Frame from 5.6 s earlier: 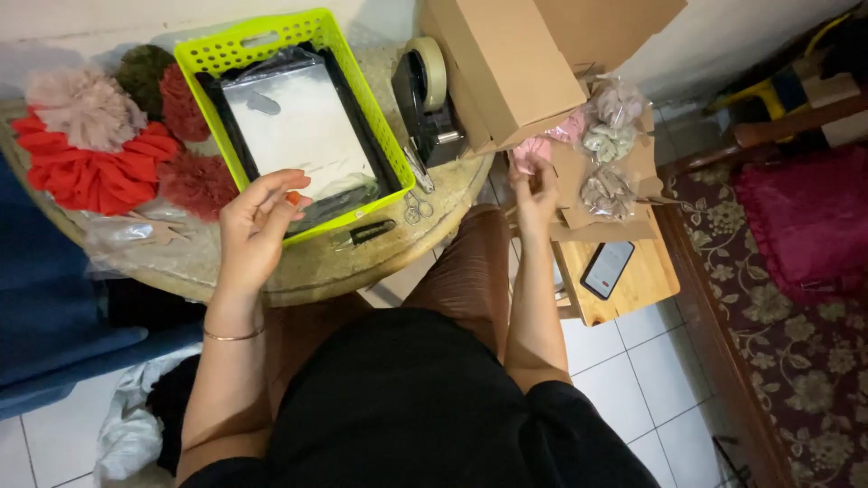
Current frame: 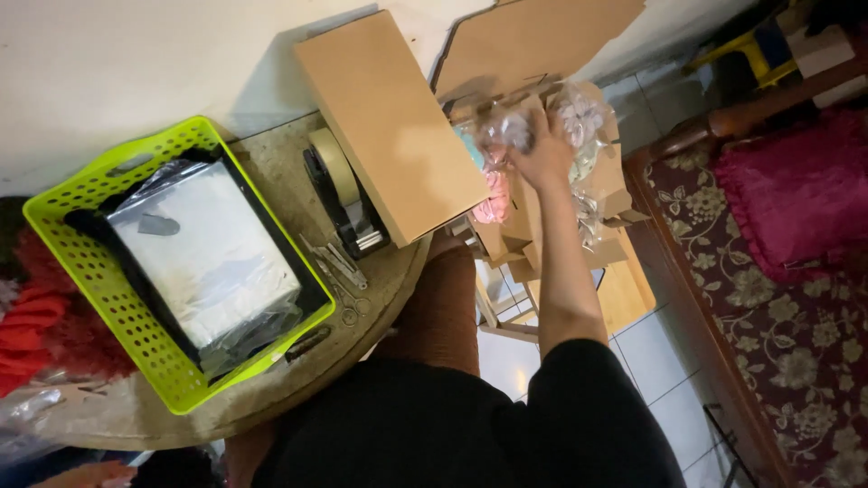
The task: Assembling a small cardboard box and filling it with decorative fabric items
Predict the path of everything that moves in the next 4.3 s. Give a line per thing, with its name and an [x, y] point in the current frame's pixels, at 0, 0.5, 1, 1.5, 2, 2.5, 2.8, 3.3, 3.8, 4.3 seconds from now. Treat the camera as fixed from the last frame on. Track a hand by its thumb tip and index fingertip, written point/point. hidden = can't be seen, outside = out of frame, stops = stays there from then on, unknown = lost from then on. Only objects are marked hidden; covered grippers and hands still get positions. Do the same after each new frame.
flat die-cut cardboard box blank: [536, 47] [536, 47] [536, 47] [536, 47] [530, 37] [527, 40] [525, 45] [531, 40] [530, 31] [543, 29]
bagged mint green scrunchie: [469, 141] [508, 150] [549, 160] stops
bagged lavender-grey scrunchie: [505, 130] [531, 205] stops
right hand: [503, 147]/[527, 110] [450, 157]/[454, 132] [554, 172]/[574, 151] [554, 5]/outside [551, 5]/outside [535, 8]/outside [531, 15]/outside [532, 5]/outside outside outside

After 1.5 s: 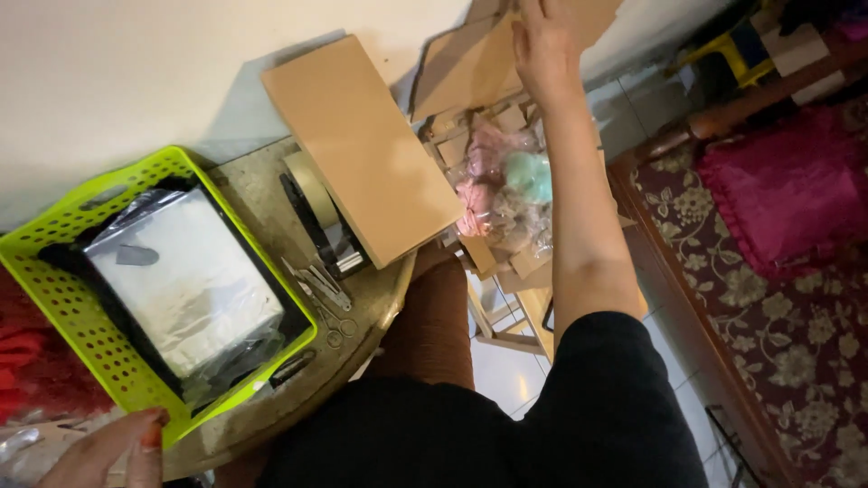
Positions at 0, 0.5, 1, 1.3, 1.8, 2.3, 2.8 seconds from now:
flat die-cut cardboard box blank: [499, 57] [501, 58] [500, 59] [499, 64] [505, 58] [503, 50] [514, 48]
left hand: [150, 431]/[158, 411] [153, 413]/[160, 397] [169, 416]/[178, 401] [174, 403]/[186, 390] [183, 394]/[195, 385] [177, 385]/[187, 368] [173, 389]/[184, 373]
right hand: [526, 23]/outside [522, 24]/[520, 13] [509, 27]/outside [505, 33]/[505, 0] [506, 24]/outside [520, 15]/[523, 0] [515, 19]/[526, 6]

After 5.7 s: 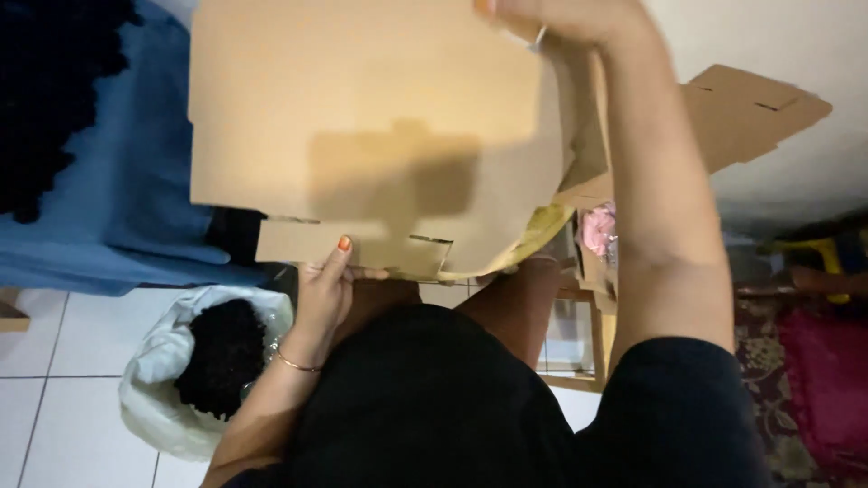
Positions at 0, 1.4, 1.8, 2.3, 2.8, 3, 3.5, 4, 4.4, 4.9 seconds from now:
flat die-cut cardboard box blank: [380, 129] [384, 179] [373, 151] [384, 178] [391, 184] [388, 186] [404, 197] [406, 204] [412, 214] [415, 243]
left hand: [348, 243]/[360, 245] [370, 272]/[375, 272] [290, 192]/[275, 164] [289, 152]/[276, 119] [275, 159]/[276, 144] [277, 137]/[273, 128] [297, 162]/[303, 143] [299, 166]/[306, 165] [326, 188]/[333, 165] [321, 176]/[324, 166]
right hand: [478, 32]/[470, 26] [423, 87]/[396, 56] [472, 47]/[464, 29] [473, 113]/[478, 115] [504, 113]/[481, 114] [491, 112]/[483, 122] [485, 132]/[484, 122] [425, 104]/[414, 30] [426, 117]/[435, 78] [432, 205]/[426, 185]

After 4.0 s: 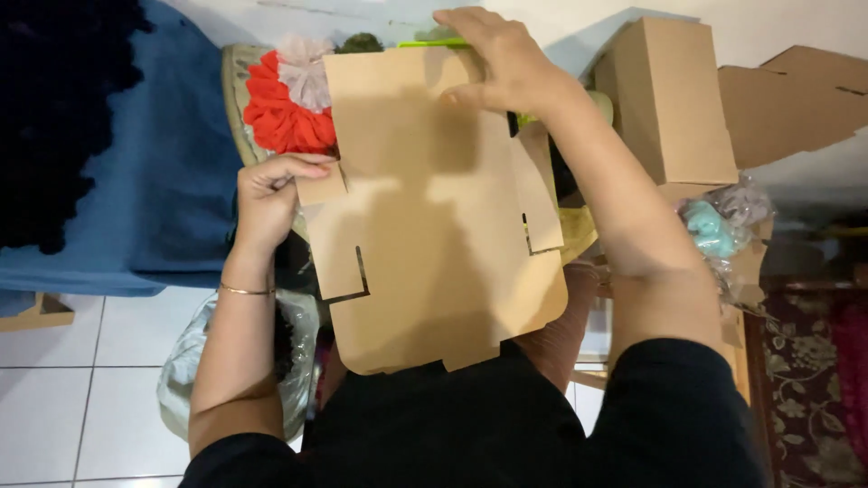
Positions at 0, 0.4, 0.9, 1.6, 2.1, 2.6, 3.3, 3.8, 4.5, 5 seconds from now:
flat die-cut cardboard box blank: [431, 210] [438, 220] [441, 249] [445, 242] [457, 250] [459, 248] [456, 235] [453, 238] [452, 228] [456, 227]
left hand: [317, 176]/[324, 176] [346, 197]/[353, 170] [341, 181]/[344, 169] [364, 179]/[348, 152] [417, 192]/[425, 197] [443, 144]/[445, 158] [276, 184]/[271, 173] [311, 165]/[317, 156] [308, 241]/[300, 211] [367, 224]/[350, 194]
right hand: [453, 102]/[440, 17] [454, 116]/[464, 72] [461, 216]/[453, 195] [469, 213]/[461, 188] [479, 151]/[478, 150] [480, 133]/[506, 124] [485, 130]/[481, 131] [487, 132]/[480, 132] [593, 223]/[597, 197] [548, 214]/[564, 184]

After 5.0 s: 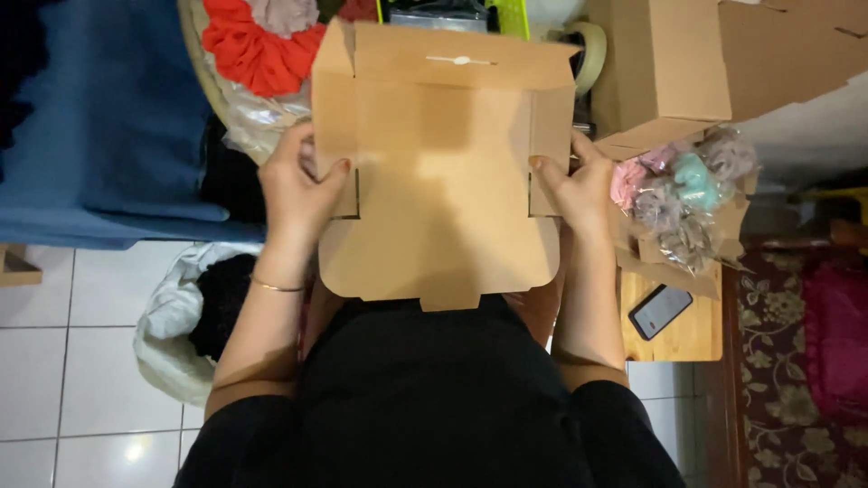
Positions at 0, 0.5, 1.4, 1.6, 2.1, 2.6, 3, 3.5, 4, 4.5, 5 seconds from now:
flat die-cut cardboard box blank: [441, 169] [444, 167] [429, 173] [428, 173] [423, 166] [419, 157] [419, 161] [425, 167] stops
left hand: [346, 165]/[326, 131] [391, 186]/[370, 124] [327, 194]/[342, 177] [342, 185]/[336, 175] [340, 154]/[323, 171] [305, 149]/[257, 96] [311, 142]/[296, 104] [330, 81]/[327, 56] [310, 95]/[304, 73] [291, 221]/[330, 205] [336, 199]/[338, 148]
right hand: [536, 158]/[554, 125] [504, 167]/[533, 122] [533, 222]/[534, 199] [528, 205]/[533, 195] [538, 163]/[571, 135] [535, 200]/[571, 128] [534, 158]/[544, 136] [560, 109]/[578, 69] [552, 103]/[553, 87] [547, 233]/[522, 214] [532, 214]/[518, 196]

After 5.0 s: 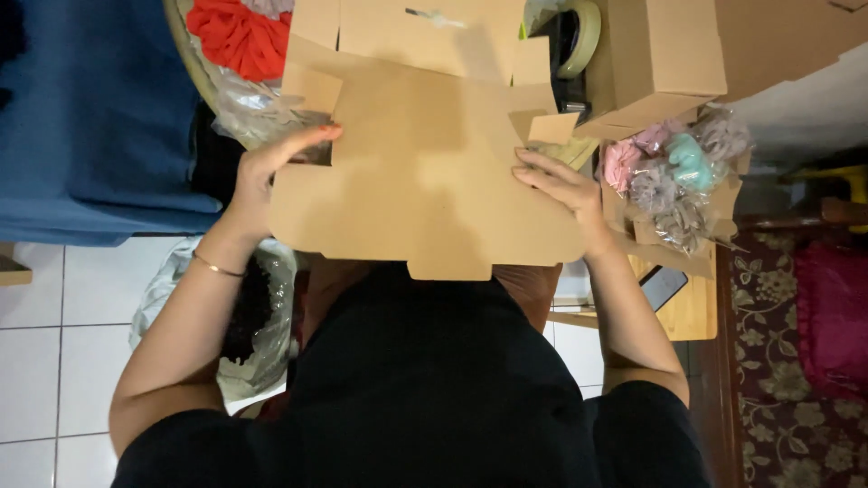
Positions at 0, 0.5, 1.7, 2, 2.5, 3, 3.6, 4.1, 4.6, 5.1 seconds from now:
flat die-cut cardboard box blank: [423, 149] [423, 149] [439, 80] [414, 78] [424, 75] [431, 80] [436, 86] [448, 87] [432, 83] [430, 59]
left hand: [332, 182]/[332, 128] [344, 185]/[363, 152] [358, 107]/[350, 132] [379, 123]/[375, 140] [402, 133]/[397, 130] [383, 117]/[372, 114] [377, 120]/[361, 92] [429, 114]/[326, 20] [444, 126]/[364, 10] [384, 91]/[391, 88]
right hand: [530, 194]/[516, 176] [515, 188]/[495, 169] [544, 148]/[548, 141] [515, 106]/[537, 19] [469, 15]/[476, 25] [444, 107]/[447, 70] [478, 127]/[505, 31] [512, 116]/[510, 101] [498, 118]/[497, 114] [628, 65]/[666, 20]

